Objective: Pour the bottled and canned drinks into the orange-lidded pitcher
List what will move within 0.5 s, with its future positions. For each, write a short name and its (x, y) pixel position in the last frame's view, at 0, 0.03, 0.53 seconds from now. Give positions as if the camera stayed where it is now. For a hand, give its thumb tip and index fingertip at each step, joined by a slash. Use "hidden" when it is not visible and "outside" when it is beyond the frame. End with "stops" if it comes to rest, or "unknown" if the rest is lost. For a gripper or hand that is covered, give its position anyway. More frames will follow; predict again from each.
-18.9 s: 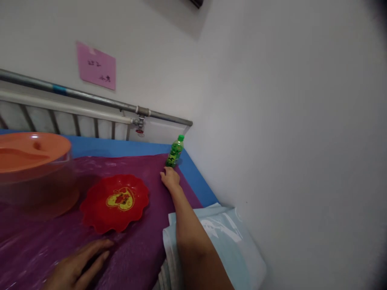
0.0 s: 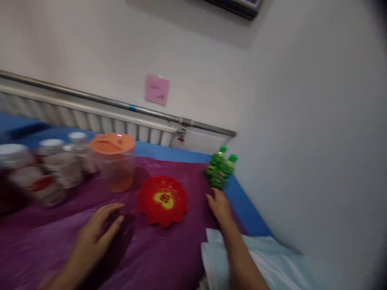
right hand: (206, 193)/(206, 187) (205, 193)/(204, 187) (198, 191)/(197, 188)

